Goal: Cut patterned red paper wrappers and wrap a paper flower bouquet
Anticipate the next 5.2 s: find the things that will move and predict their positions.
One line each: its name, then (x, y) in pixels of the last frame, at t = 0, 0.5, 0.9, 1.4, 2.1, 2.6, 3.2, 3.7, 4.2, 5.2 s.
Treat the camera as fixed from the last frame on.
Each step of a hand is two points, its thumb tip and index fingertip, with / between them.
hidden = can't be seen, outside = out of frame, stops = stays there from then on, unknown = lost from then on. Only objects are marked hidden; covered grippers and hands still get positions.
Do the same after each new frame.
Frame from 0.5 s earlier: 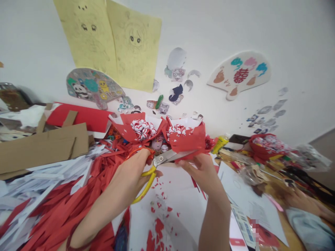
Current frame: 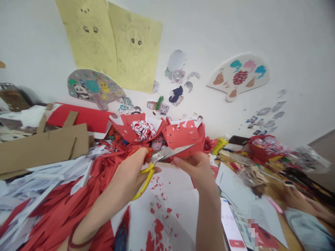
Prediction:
yellow and red handled scissors: (158, 157) (158, 155) (158, 157) (158, 156) (156, 154) (157, 155) (157, 155) (157, 156) (157, 156) (121, 145)
red paper piece with cut-out holes: (182, 138) (186, 141) (191, 144) (185, 150) (179, 150) (182, 151) (184, 150) (188, 149) (190, 149) (173, 149)
left hand: (155, 166)/(147, 164) (155, 166)/(147, 164) (156, 166)/(148, 163) (158, 166)/(150, 166) (160, 162)/(148, 164) (160, 163)/(149, 164) (157, 164)/(147, 165) (156, 164)/(147, 165) (154, 165)/(147, 166) (143, 149)/(132, 155)
right hand: (176, 157)/(178, 151) (180, 153)/(180, 148) (180, 152)/(178, 148) (172, 149)/(172, 148) (171, 150)/(169, 149) (171, 151)/(171, 150) (174, 151)/(173, 152) (177, 152)/(177, 154) (179, 153)/(178, 153) (167, 153)/(166, 153)

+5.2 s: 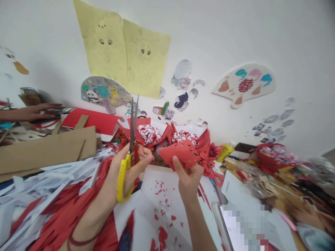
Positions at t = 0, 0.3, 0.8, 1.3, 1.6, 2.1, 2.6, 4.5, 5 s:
yellow and red handled scissors: (131, 149) (143, 152) (139, 150) (143, 152) (143, 152) (146, 149) (160, 168) (139, 164) (126, 193)
red paper piece with cut-out holes: (180, 154) (173, 158) (171, 161) (172, 161) (172, 159) (216, 155) (239, 161) hidden outside
left hand: (152, 153)/(141, 159) (157, 158)/(150, 157) (156, 158)/(145, 158) (158, 158)/(148, 160) (158, 157)/(148, 159) (155, 159)/(148, 158) (157, 171)/(156, 170) (134, 172)/(134, 167) (121, 201)/(120, 193)
right hand: (175, 158)/(173, 158) (164, 163)/(162, 157) (161, 162)/(159, 159) (165, 159)/(163, 156) (164, 160)/(162, 157) (215, 152)/(215, 150) (240, 156)/(239, 154) unknown

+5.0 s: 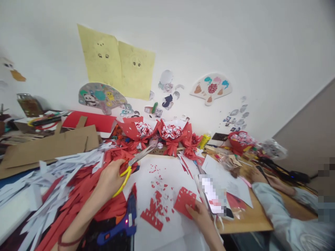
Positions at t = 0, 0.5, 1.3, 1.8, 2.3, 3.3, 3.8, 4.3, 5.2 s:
yellow and red handled scissors: (131, 164) (126, 175) (121, 171) (122, 172) (123, 175) stops
left hand: (128, 168)/(126, 165) (122, 180)/(121, 174) (119, 177)/(111, 178) (119, 177)/(115, 177) (120, 173)/(119, 172) (131, 182)/(130, 186) (129, 182)/(129, 184) (124, 181)/(125, 183) (134, 177)/(137, 179)

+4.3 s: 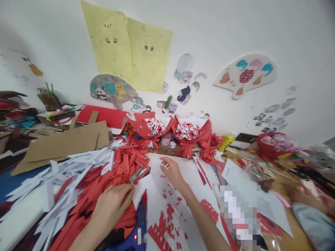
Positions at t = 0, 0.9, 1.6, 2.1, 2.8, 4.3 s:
left hand: (133, 191)/(134, 191) (144, 186)/(148, 187) (163, 176)/(161, 172) (165, 173)/(162, 172) (163, 174)/(161, 175) (130, 189)/(132, 195)
right hand: (162, 166)/(160, 159) (173, 154)/(173, 154) (183, 163)/(179, 162) (182, 164)/(178, 162) (165, 172)/(160, 169) (149, 137)/(150, 136)

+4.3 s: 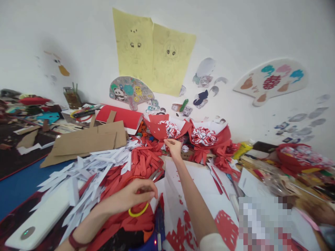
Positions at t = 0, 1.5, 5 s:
left hand: (156, 193)/(156, 198) (150, 202)/(149, 207) unknown
right hand: (165, 140)/(165, 138) (159, 130)/(159, 131) (201, 174)/(199, 175)

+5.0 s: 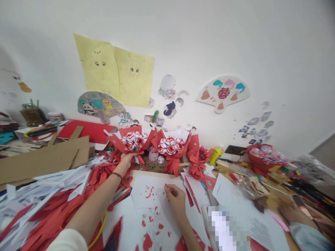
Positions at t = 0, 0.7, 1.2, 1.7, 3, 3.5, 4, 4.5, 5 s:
paper flower bouquet in red star wrapper: hidden (124, 138) (114, 130) (94, 119) (117, 151) (116, 148) (115, 148) (115, 148) (134, 138)
paper flower bouquet in red and white wrapper: (172, 145) (157, 151) (151, 164) stops
right hand: (165, 187)/(165, 188) (165, 188)/(165, 189) (163, 187)/(163, 187) (153, 195)/(155, 193) (95, 188)/(104, 182) (95, 187)/(104, 182) (91, 187)/(100, 182) (94, 184)/(103, 179) (211, 193)/(211, 186)

